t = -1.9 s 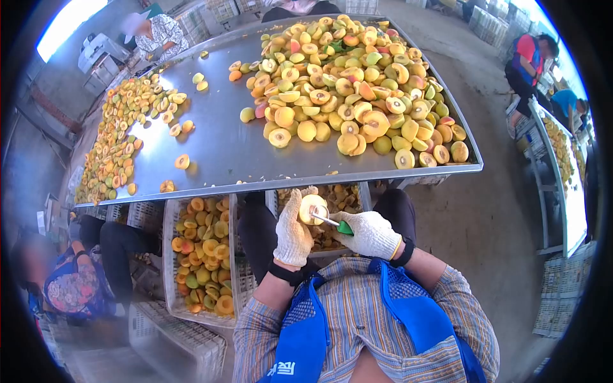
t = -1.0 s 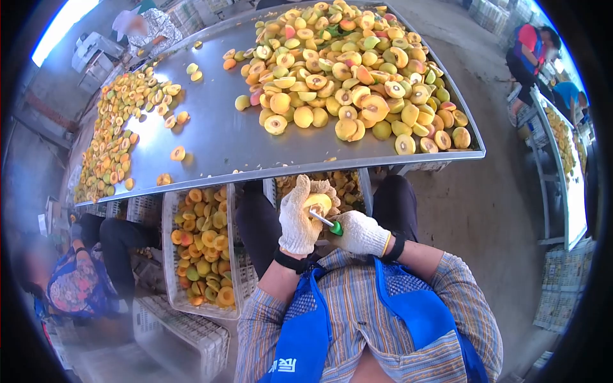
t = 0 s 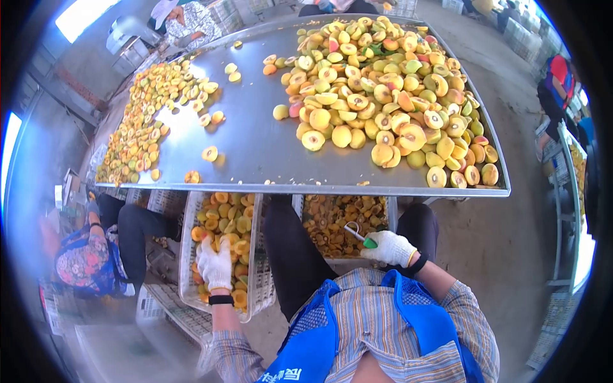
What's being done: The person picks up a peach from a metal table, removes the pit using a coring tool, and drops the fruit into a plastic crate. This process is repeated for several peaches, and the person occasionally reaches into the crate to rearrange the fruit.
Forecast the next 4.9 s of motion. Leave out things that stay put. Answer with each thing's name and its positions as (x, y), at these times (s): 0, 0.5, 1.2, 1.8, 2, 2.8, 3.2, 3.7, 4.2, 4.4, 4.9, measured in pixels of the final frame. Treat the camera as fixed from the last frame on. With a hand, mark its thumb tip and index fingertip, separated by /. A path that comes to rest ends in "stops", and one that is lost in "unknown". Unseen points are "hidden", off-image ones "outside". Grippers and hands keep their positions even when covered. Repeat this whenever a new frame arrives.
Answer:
green-handled coring tool: (364, 240) (358, 251) (372, 231) (375, 233) (375, 234) (365, 246) (355, 249) (354, 246) (357, 249) (357, 253) (358, 247)
yellow peach half: (341, 136) (335, 155) (325, 190) (361, 221) (363, 223) (367, 230) (374, 235) (337, 215) hidden hidden hidden
yellow peach half: hidden hidden (349, 152) (349, 152) (349, 152) (349, 152) (349, 152) (349, 152) (349, 152) (350, 152) (335, 169)
left hand: (224, 239)/(210, 238) (354, 147)/(348, 124) (301, 166)/(323, 168) (339, 200)/(360, 195) (343, 202)/(366, 199) (348, 196)/(368, 211) (349, 193)/(373, 219) (313, 183)/(335, 198) (295, 188)/(285, 172) (355, 161)/(355, 135) (349, 162)/(347, 155)
right hand: (363, 253)/(368, 250) (359, 260)/(359, 251) (374, 245)/(373, 229) (371, 246)/(375, 226) (369, 247)/(375, 229) (360, 264)/(361, 259) (348, 271)/(350, 271) (355, 268)/(351, 263) (367, 260)/(362, 253) (366, 262)/(364, 254) (366, 258)/(364, 248)

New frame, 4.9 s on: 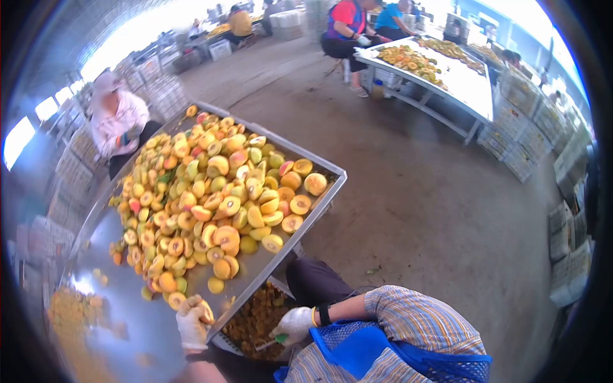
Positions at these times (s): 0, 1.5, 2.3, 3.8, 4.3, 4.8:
green-handled coring tool: (275, 341) (270, 345) (260, 347) (269, 326) (275, 328) (266, 325)
yellow peach half: (203, 312) (248, 339) (222, 344) outside hidden hidden
yellow peach half: (216, 284) (216, 284) (216, 284) (216, 284) (215, 284) (207, 305)
left hand: (201, 306)/(199, 298) (223, 333)/(238, 329) (195, 343)/(207, 337) outside/(210, 382) (217, 291)/(200, 278) (199, 312)/(198, 293)
right hand: (287, 342)/(281, 336) (275, 363)/(276, 355) (276, 366)/(273, 364) (275, 325)/(278, 319) (289, 328)/(285, 323) (277, 330)/(270, 322)

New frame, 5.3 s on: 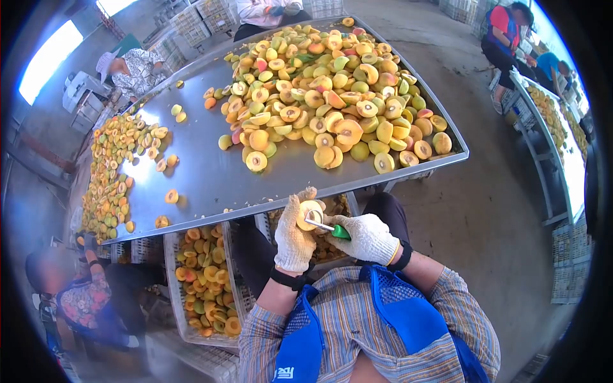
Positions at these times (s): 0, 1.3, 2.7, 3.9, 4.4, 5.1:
green-handled coring tool: (332, 229) (333, 234) (327, 247) (328, 243) (334, 232) (341, 225)
yellow peach half: (309, 215) (310, 226) (312, 235) hidden hidden hidden
yellow peach half: (324, 156) (324, 156) (324, 156) (324, 156) (308, 170) (313, 213)
left hand: (287, 199)/(310, 193) (282, 201)/(314, 205) (290, 196)/(318, 225) (268, 196)/(255, 182) (317, 175)/(313, 167) (282, 195)/(311, 193)
right hand: (331, 239)/(330, 221) (337, 240)/(334, 231) (325, 267)/(330, 266) (335, 247)/(338, 245) (340, 243)/(340, 236) (343, 236)/(335, 218)

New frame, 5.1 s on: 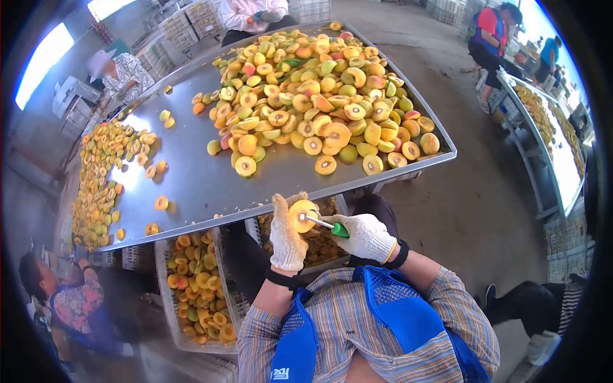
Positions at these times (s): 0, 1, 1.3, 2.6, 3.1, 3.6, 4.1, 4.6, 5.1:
green-handled coring tool: (332, 227) (324, 240) (322, 240) (322, 243) (326, 251) (327, 248) (323, 246) (335, 228) (329, 236)
yellow peach half: (304, 215) (319, 233) (315, 227) hidden hidden hidden hidden hidden hidden
yellow peach half: (326, 165) (326, 165) (326, 165) (326, 165) (336, 170) (280, 181) (275, 224) (300, 216) (310, 225)
left hand: (273, 198)/(302, 196) (299, 209)/(316, 217) (290, 202)/(313, 207) (210, 253)/(205, 253) (337, 173)/(340, 160) (281, 174)/(281, 170) (261, 203)/(271, 205) (275, 203)/(294, 196) (289, 210)/(309, 204)
right hand: (335, 238)/(326, 220) (333, 251)/(331, 247) (322, 263)/(322, 255) (326, 257)/(328, 251) (333, 260)/(332, 257) (335, 261)/(335, 256) (329, 259)/(327, 247) (333, 243)/(334, 226) (326, 249)/(326, 231)

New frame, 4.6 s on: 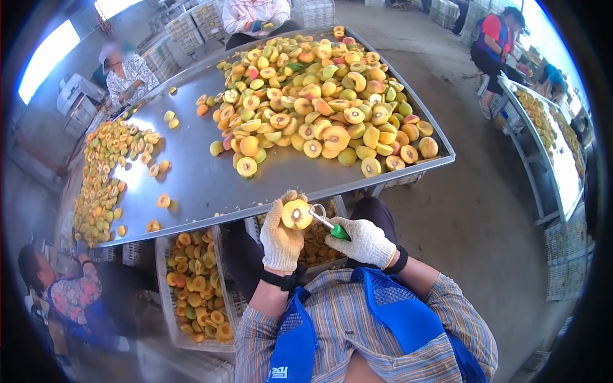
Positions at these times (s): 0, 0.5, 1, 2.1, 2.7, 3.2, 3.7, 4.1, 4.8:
green-handled coring tool: (331, 227) (325, 235) (322, 245) (306, 255) (371, 183) (396, 125) (358, 145) (346, 153) (378, 138)
yellow peach half: (297, 214) (307, 223) (307, 230) (247, 232) hidden hidden hidden hidden hidden
yellow peach half: (246, 167) (246, 167) (246, 167) (246, 167) (246, 167) (246, 167) (246, 167) (246, 167) (269, 160)
left hand: (273, 201)/(292, 195) (286, 208)/(306, 203) (276, 205)/(308, 211) (213, 221)/(237, 217) (299, 162)/(291, 143) (347, 133)/(333, 123) (316, 161)/(300, 155) (279, 190)/(265, 171) (274, 157)/(266, 146)
right hand: (328, 242)/(330, 226) (322, 247)/(323, 230) (323, 254)/(321, 252) (309, 269)/(311, 265) (375, 194)/(372, 181) (398, 135)/(396, 126) (368, 156)/(364, 141) (354, 163)/(349, 142) (374, 150)/(382, 133)

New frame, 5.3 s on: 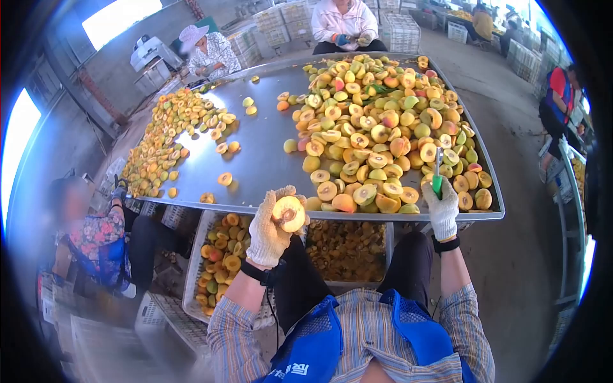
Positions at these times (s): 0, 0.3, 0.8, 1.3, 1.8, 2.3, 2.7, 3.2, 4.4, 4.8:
green-handled coring tool: (437, 175) (346, 247) (350, 246) (352, 255) (352, 253) (349, 262) (343, 265) (352, 267) (358, 274) (360, 267)
yellow peach half: (288, 214) (311, 225) (331, 232) (339, 237) (341, 233) (346, 239) (305, 215) (193, 297) hidden hidden
orange-blushed peach half: (344, 203) (344, 203) (344, 203) (344, 203) (344, 203) (344, 203) (344, 203) (344, 203) (349, 203) (333, 190)
left hand: (270, 194)/(295, 191) (288, 211)/(310, 203) (308, 215)/(331, 211) (325, 213)/(341, 217) (324, 212)/(341, 212) (338, 217)/(351, 227) (285, 201)/(303, 200) (174, 291)/(186, 286) (350, 208)/(348, 192) (336, 190)/(335, 182)
right hand: (424, 187)/(426, 180) (350, 259)/(347, 237) (350, 258)/(349, 235) (351, 263)/(351, 259) (346, 262)/(351, 262) (341, 283)/(336, 279) (349, 273)/(350, 271) (354, 274)/(361, 269) (359, 280)/(362, 276) (365, 277)/(365, 270)

